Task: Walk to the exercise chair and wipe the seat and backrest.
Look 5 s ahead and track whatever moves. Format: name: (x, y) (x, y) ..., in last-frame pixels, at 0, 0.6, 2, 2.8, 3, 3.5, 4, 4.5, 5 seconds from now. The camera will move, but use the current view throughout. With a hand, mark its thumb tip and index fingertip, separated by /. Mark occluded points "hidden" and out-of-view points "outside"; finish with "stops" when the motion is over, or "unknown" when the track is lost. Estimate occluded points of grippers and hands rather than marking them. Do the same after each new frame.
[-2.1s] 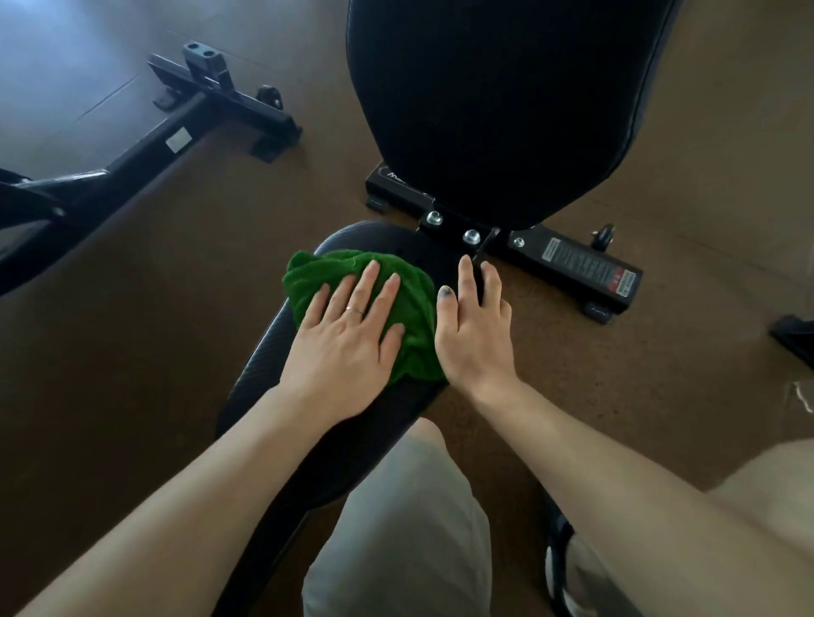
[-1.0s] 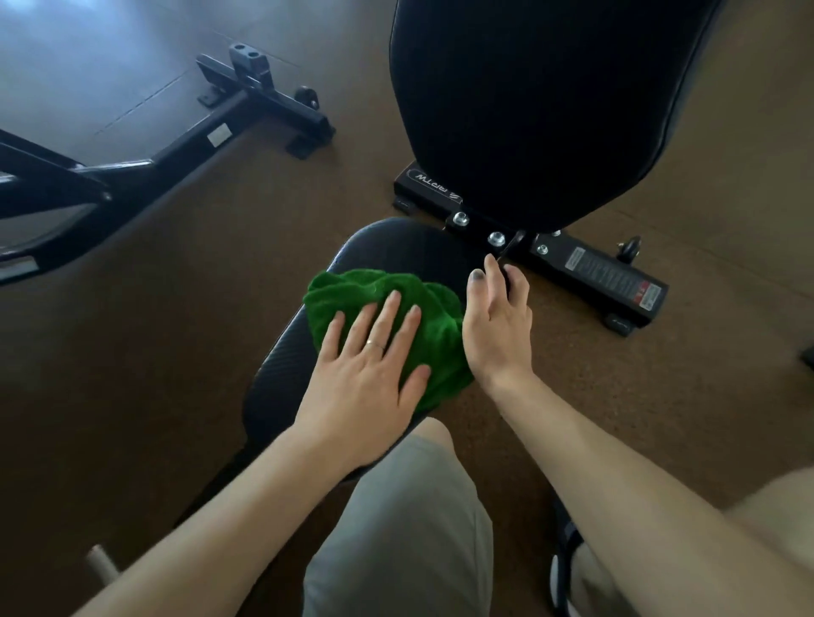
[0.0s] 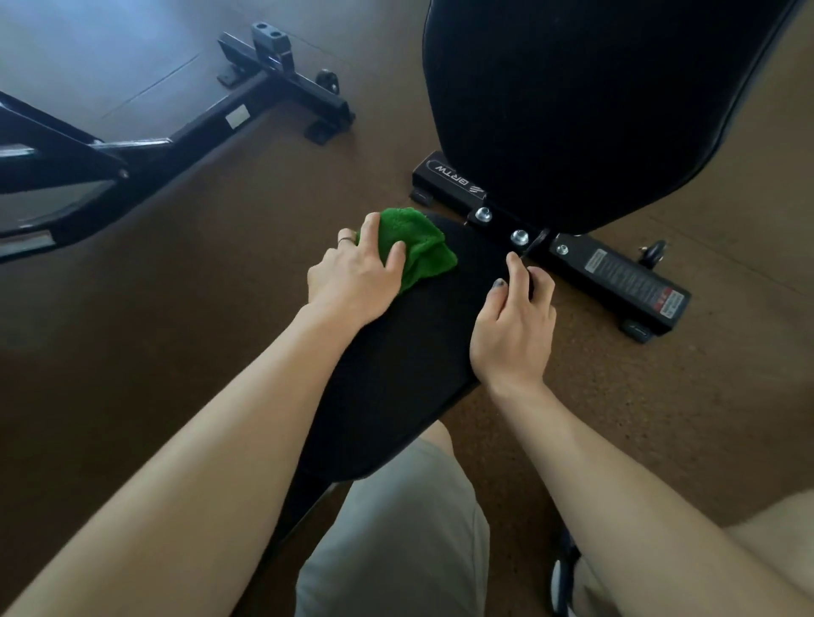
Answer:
green towel: (407, 248) (376, 254) (421, 349) (433, 358) (468, 317) (492, 265) (475, 259) (473, 285) (490, 257)
left hand: (398, 242)/(371, 213) (353, 240)/(344, 270) (451, 405)/(435, 335) (427, 420)/(450, 353) (502, 364)/(493, 292) (533, 290)/(518, 247) (509, 272)/(503, 234) (503, 311)/(499, 275) (515, 276)/(509, 253)
right hand: (502, 283)/(515, 254) (501, 284)/(516, 255) (524, 276)/(523, 255) (555, 282)/(529, 275) (556, 276)/(528, 272) (566, 271)/(531, 276) (559, 250)/(512, 262) (558, 269)/(518, 277) (705, 172)/(710, 168)

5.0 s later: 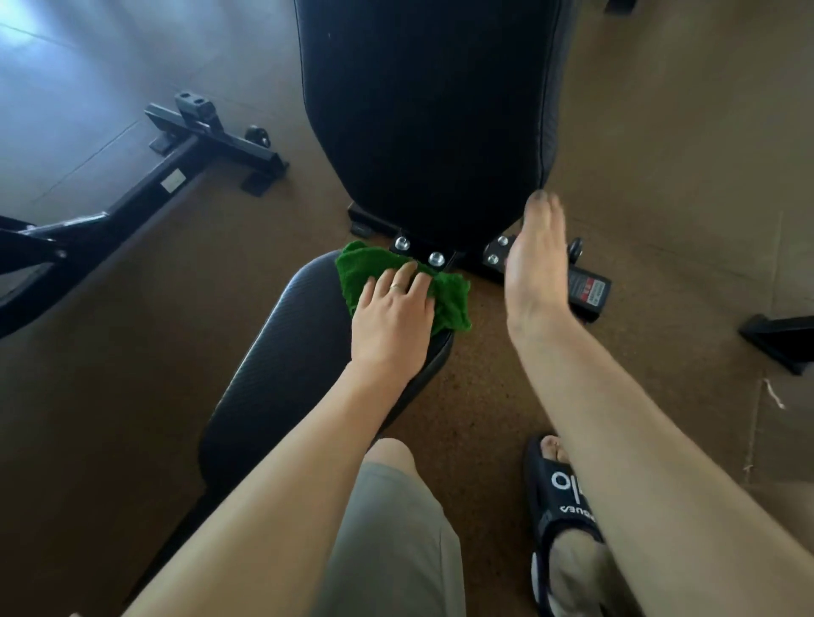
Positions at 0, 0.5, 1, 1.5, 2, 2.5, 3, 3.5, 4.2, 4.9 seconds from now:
green towel: (404, 285) (428, 317) (364, 31) outside outside outside outside outside outside outside
left hand: (428, 298)/(422, 278) (407, 296)/(423, 314) outside outside outside outside outside outside outside outside
right hand: (541, 195)/(556, 187) (543, 31)/(581, 4) outside outside outside outside outside outside outside outside

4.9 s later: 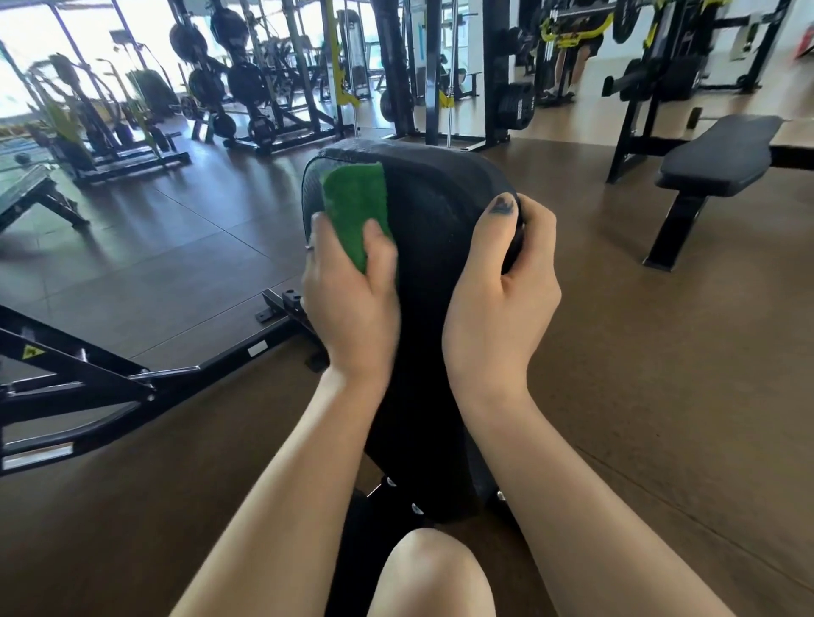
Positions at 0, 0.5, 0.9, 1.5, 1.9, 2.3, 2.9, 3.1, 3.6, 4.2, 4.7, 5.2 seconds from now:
green towel: (356, 210) (354, 175) (351, 134) (410, 150) (395, 151) (386, 181) (407, 232) (402, 222) (375, 239) (307, 232) (316, 258) (370, 312)
left hand: (358, 217)/(347, 229) (357, 184)/(351, 197) (347, 158)/(331, 132) (403, 138)/(415, 163) (376, 152)/(397, 170) (368, 212)/(376, 206) (402, 252)/(398, 248) (386, 236)/(386, 235) (363, 255)/(363, 255) (293, 239)/(302, 244) (306, 271)/(316, 275) (365, 323)/(364, 327)
right hand: (508, 201)/(490, 202) (522, 214)/(493, 206) (522, 216)/(489, 203) (524, 217)/(492, 202) (522, 217)/(493, 200) (522, 244)/(485, 225) (514, 242)/(479, 254) (513, 246)/(478, 266) (515, 245)/(493, 276) (513, 251)/(484, 267) (522, 256)/(486, 265) (523, 259)/(488, 275)

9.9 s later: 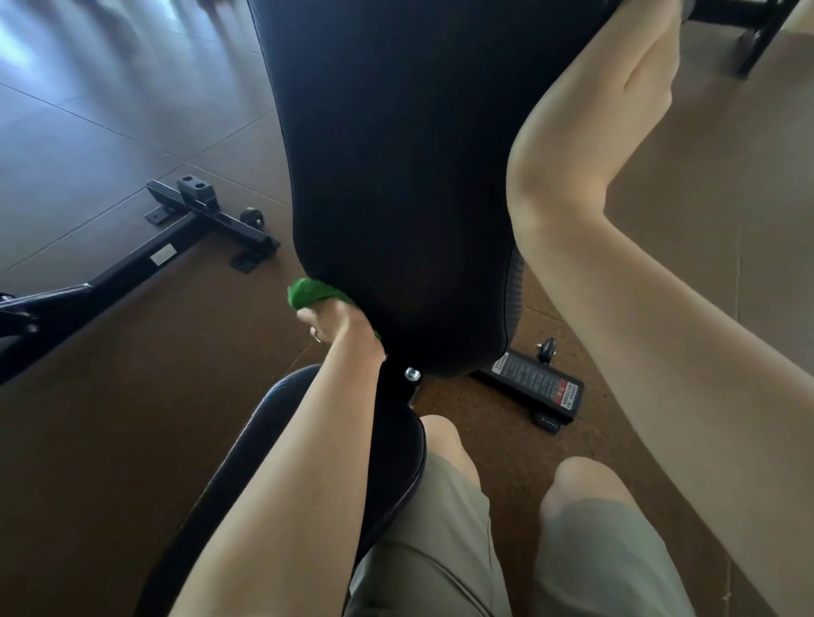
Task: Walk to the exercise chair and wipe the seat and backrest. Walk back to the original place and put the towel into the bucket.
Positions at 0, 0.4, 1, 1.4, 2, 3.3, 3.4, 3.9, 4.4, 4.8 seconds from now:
green towel: hidden hidden (508, 322) (676, 336) outside hidden hidden outside hidden hidden

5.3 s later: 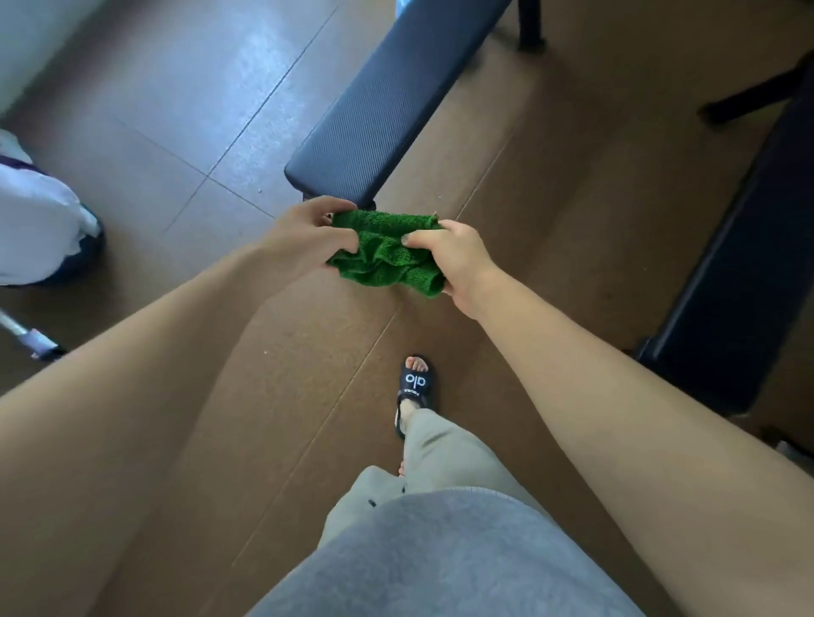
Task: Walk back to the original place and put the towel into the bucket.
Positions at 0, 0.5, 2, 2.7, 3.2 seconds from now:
green towel: (387, 251) (285, 97) outside outside outside
left hand: (357, 246)/(364, 211) (243, 68)/(265, 44) outside outside outside
right hand: (406, 242)/(406, 236) (301, 87)/(309, 96) outside outside outside

